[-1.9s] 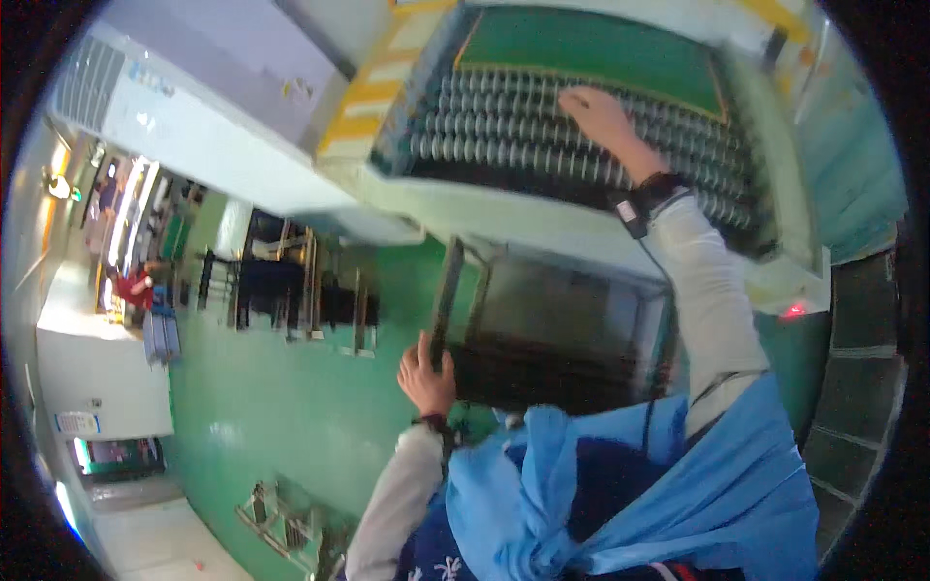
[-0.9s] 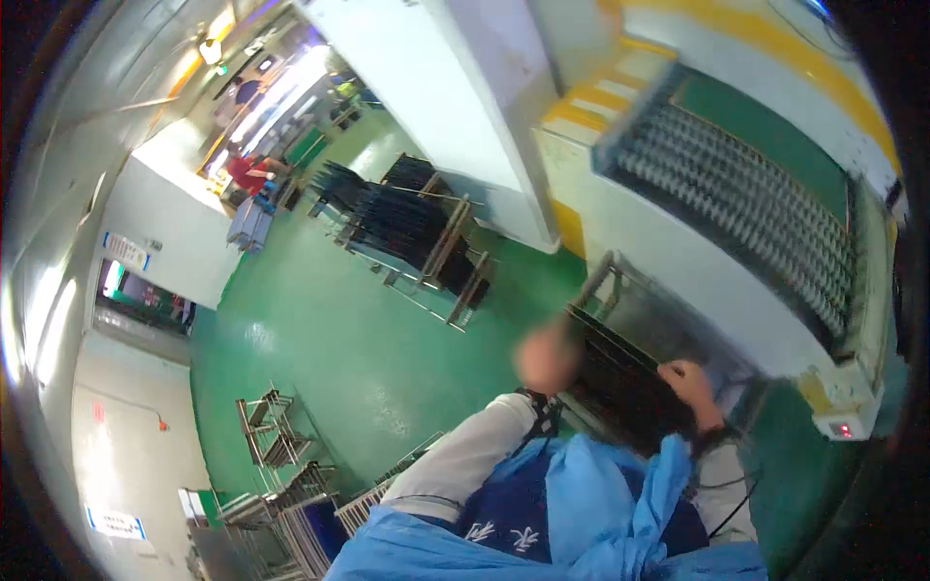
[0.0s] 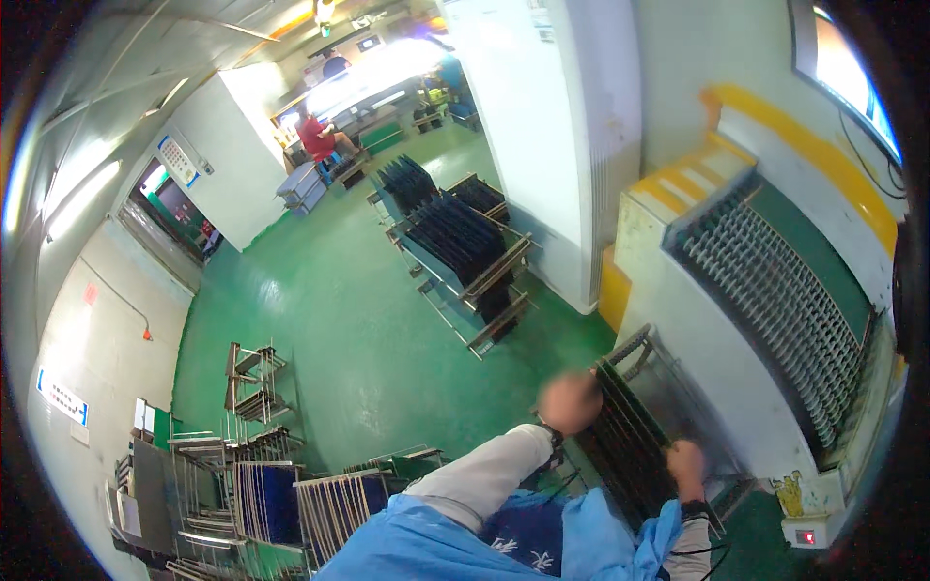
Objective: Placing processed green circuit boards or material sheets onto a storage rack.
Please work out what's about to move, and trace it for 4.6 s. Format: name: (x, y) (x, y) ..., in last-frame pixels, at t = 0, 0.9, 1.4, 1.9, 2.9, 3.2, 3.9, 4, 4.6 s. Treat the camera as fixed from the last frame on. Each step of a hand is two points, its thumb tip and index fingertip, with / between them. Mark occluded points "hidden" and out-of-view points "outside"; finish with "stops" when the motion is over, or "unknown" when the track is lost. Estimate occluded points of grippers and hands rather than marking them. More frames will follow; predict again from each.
green circuit board: (644, 415) (791, 301) (777, 322) (786, 309) (814, 289) (813, 279) stops
right hand: (665, 451)/(672, 451) (791, 426)/(802, 408) (772, 386)/(769, 390) (765, 355)/(747, 354) (769, 345)/(779, 331) (676, 418)/(677, 410) (657, 445)/(660, 449) stops

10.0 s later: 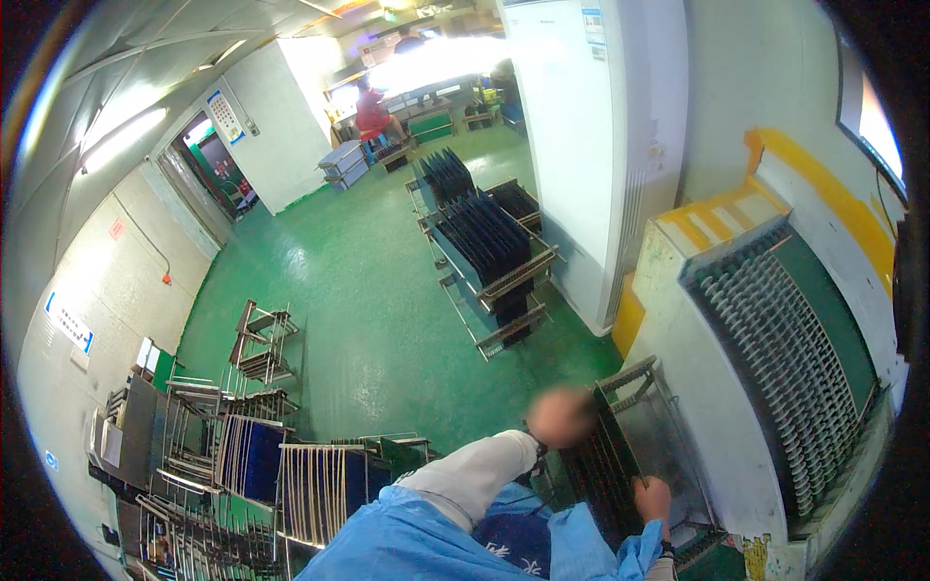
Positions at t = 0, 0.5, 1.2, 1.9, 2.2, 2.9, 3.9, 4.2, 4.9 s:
green circuit board: hidden hidden hidden hidden hidden hidden (638, 432) (696, 436) (805, 365)
right hand: (636, 480)/(643, 487) (636, 481)/(642, 488) (634, 483)/(642, 487) (635, 483)/(643, 486) (634, 484)/(642, 486) (634, 483)/(642, 486) (653, 481)/(663, 486) (707, 484)/(715, 491) (791, 417)/(792, 411)

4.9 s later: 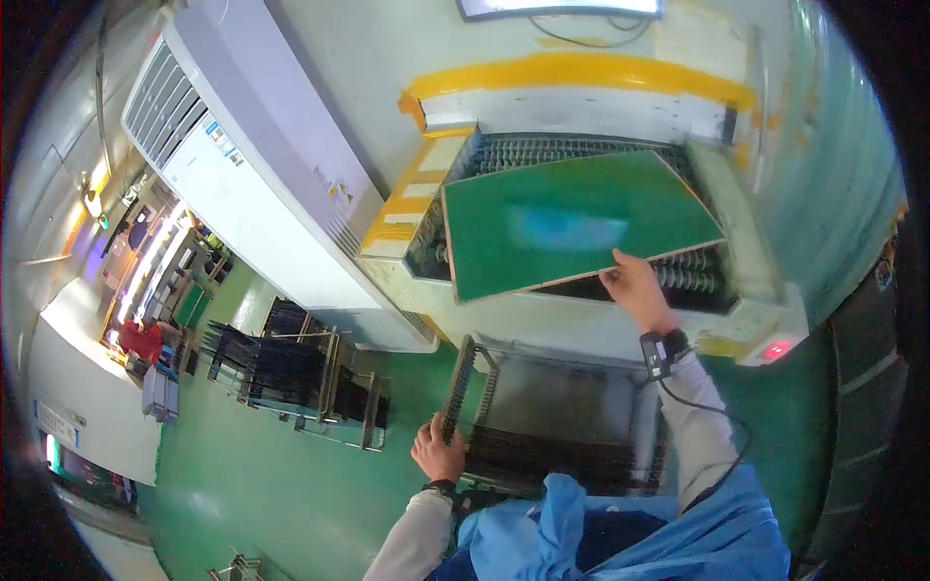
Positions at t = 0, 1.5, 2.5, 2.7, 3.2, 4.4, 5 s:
green circuit board: (574, 221) (539, 170) stops
right hand: (613, 256)/(609, 252) (531, 432)/(530, 425) (544, 442)/(551, 436) stops

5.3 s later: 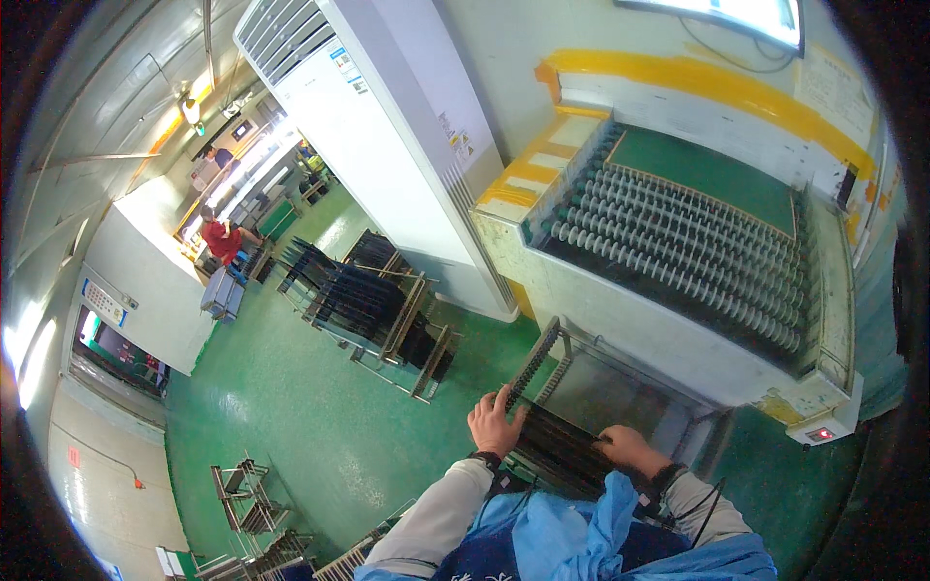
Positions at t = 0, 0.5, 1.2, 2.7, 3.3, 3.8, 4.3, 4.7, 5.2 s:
right hand: (594, 447)/(601, 440) (595, 447)/(601, 440) (595, 448)/(601, 440) (595, 448)/(601, 441) (596, 447)/(602, 440) (596, 447)/(602, 441) (597, 446)/(602, 440) (601, 442)/(609, 440) (613, 438)/(624, 434)

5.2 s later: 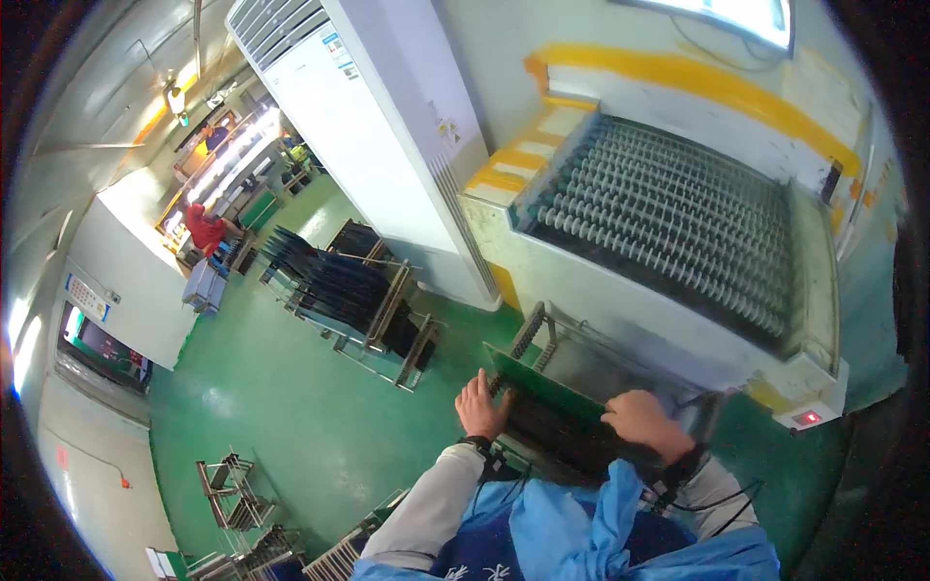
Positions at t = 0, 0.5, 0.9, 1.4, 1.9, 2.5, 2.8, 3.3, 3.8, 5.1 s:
green circuit board: (555, 392) (620, 287) (686, 229) (697, 206) (686, 189) (697, 174) stops
right hand: (602, 421)/(613, 417) (684, 335)/(688, 336) (731, 281)/(728, 275) (712, 237)/(707, 238) (689, 219)/(680, 224) (681, 226)/(681, 215) (686, 221)/(687, 213) (599, 388)/(593, 383) (597, 445)/(600, 437) (598, 434)/(605, 431)

